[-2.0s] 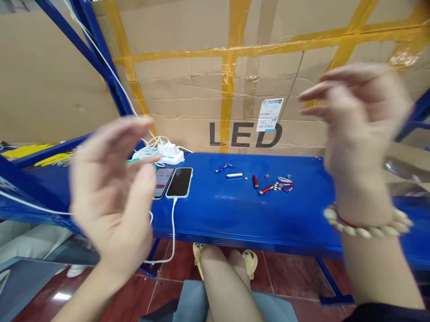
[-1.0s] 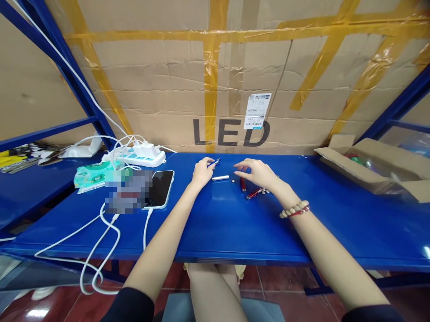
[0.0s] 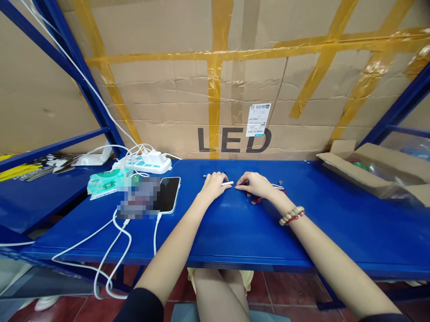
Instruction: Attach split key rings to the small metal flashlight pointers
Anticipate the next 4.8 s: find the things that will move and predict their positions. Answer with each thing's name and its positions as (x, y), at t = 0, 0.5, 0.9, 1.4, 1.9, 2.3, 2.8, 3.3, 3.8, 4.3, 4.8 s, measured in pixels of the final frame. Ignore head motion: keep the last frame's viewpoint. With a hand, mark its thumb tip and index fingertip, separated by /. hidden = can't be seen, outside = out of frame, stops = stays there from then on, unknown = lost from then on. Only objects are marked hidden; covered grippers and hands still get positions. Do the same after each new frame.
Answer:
silver flashlight pointer: (226, 183) (228, 175) (228, 174) (227, 176) (230, 177) (228, 173) (229, 173) (228, 173) (230, 175) (232, 172) (236, 172)
small button battery: (236, 187) (237, 172) (235, 171) (231, 177) (233, 177) (233, 175) (232, 172) hidden hidden hidden hidden
small metal flashlight end cap: (259, 183) (259, 183) (259, 183) (259, 183) (259, 183) (259, 183) (259, 183) (259, 183) (259, 183) (249, 173) (242, 170)
left hand: (231, 184)/(227, 181) (231, 177)/(234, 176) (232, 177)/(235, 174) (234, 178)/(236, 168) (235, 179)/(238, 175) (236, 175)/(237, 162) (235, 174)/(236, 167) (233, 174)/(238, 169) (232, 175)/(234, 173) (238, 173)/(239, 171) (240, 174)/(245, 172)
right hand: (236, 187)/(238, 186) (237, 174)/(238, 173) (237, 172)/(236, 170) (234, 176)/(233, 176) (256, 158)/(253, 160) (236, 173)/(233, 170) (247, 162)/(242, 163) (262, 172)/(258, 168) (265, 181)/(265, 178) (251, 174)/(250, 174) (245, 172)/(243, 171)

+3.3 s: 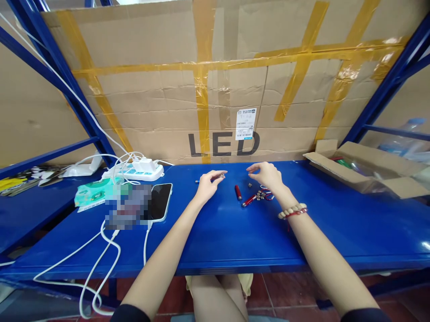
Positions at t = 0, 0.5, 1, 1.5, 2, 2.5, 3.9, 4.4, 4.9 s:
silver flashlight pointer: (218, 177) (221, 179) (222, 176) (226, 176) (230, 180) (227, 177) (222, 181) stops
small metal flashlight end cap: (250, 185) (250, 185) (240, 176) (231, 174) (235, 179) (231, 177) (229, 180) stops
left hand: (223, 178)/(227, 172) (223, 179)/(224, 177) (227, 177)/(228, 175) (229, 177)/(233, 175) (231, 181)/(238, 177) (227, 178)/(234, 177) (228, 182)/(226, 183) (227, 182)/(232, 183) (228, 181)/(231, 184)
right hand: (251, 175)/(247, 171) (254, 183)/(255, 180) (240, 177)/(240, 177) (233, 176)/(232, 175) (235, 182)/(236, 180) (230, 181)/(231, 182) (228, 182)/(232, 185) (228, 183)/(231, 184) (232, 182)/(231, 180)

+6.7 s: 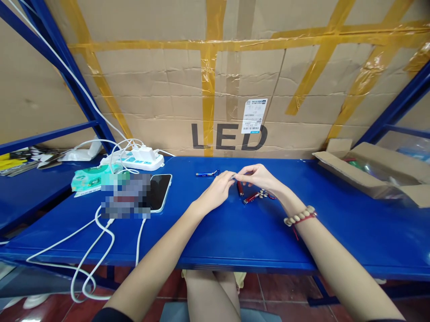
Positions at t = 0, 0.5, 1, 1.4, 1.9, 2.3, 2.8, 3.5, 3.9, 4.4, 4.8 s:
left hand: (234, 181)/(238, 180) (233, 179)/(234, 180) (235, 181)/(240, 179) (235, 181)/(238, 180) (231, 176)/(237, 173) (228, 174)/(232, 172) (231, 178)/(234, 180) (232, 181)/(231, 183) (230, 180)/(234, 179) (230, 177)/(234, 174) (226, 175)/(230, 173)
right hand: (234, 179)/(235, 179) (236, 180)/(237, 179) (238, 181)/(241, 181) (235, 179)/(243, 190) (232, 177)/(240, 186) (234, 175)/(234, 171) (235, 178)/(236, 176) (235, 179)/(237, 179) (234, 180)/(237, 182) (233, 177)/(236, 180) (232, 176)/(233, 170)

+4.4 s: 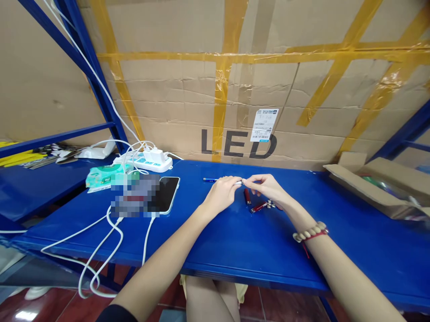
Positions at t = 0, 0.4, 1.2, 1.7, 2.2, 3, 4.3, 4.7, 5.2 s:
silver flashlight pointer: (238, 182) (235, 181) (239, 189) (231, 191) (233, 190) (226, 176) (239, 185) stops
left hand: (239, 184)/(243, 181) (235, 182)/(239, 180) (239, 191)/(242, 193) (232, 192)/(238, 196) (237, 192)/(242, 190) (230, 177)/(233, 171) (240, 185)/(245, 184) stops
right hand: (242, 185)/(245, 187) (242, 184)/(242, 178) (243, 187)/(244, 188) (234, 196)/(235, 195) (236, 192)/(239, 192) (241, 179)/(242, 179) (244, 186)/(245, 185) (240, 189)/(244, 190) (242, 184)/(243, 184)

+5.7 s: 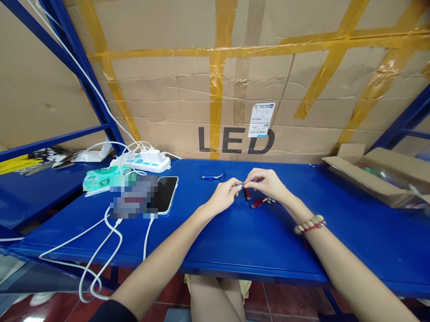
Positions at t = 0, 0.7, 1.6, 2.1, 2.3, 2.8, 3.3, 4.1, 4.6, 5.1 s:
small metal flashlight end cap: (243, 184) (243, 182) (241, 179) (241, 186) (242, 186) (240, 186) (238, 181) (234, 178) stops
left hand: (240, 187)/(243, 189) (239, 185)/(245, 180) (239, 181)/(242, 183) (240, 188)/(241, 192) (240, 188)/(241, 192) (240, 188)/(241, 191) (236, 186)/(238, 187) (232, 182)/(235, 184) (232, 181)/(235, 183) unknown
right hand: (244, 184)/(245, 185) (242, 186)/(244, 187) (244, 185)/(242, 181) (242, 188)/(242, 185) (242, 187)/(242, 185) (242, 187)/(242, 184) (240, 184)/(240, 183) (242, 179)/(240, 179) stops

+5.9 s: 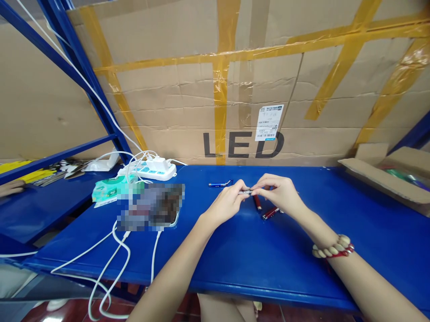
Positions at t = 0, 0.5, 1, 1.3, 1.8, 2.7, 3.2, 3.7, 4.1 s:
silver flashlight pointer: (245, 192) (245, 190) (246, 186) (239, 185) (243, 190) (249, 192) (250, 198) (244, 188) (245, 187)
small metal flashlight end cap: (251, 192) (252, 190) (252, 183) (275, 170) (272, 195) hidden hidden hidden hidden
small metal flashlight end cap: hidden (297, 192) (297, 192) hidden hidden (255, 191) (255, 198) (249, 188) (250, 187)
left hand: (247, 194)/(247, 195) (246, 193)/(255, 189) (252, 191)/(252, 182) (244, 182)/(246, 186) (251, 192)/(251, 192) (254, 194)/(257, 194) (253, 200)/(254, 203) (244, 191)/(249, 189) (247, 188)/(252, 189)
right hand: (251, 190)/(251, 191) (248, 195)/(256, 200) (252, 183)/(248, 186) (272, 172)/(272, 174) (284, 183)/(286, 183) (256, 191)/(255, 190) (254, 198)/(255, 198) (248, 190)/(247, 193) (250, 190)/(250, 184)

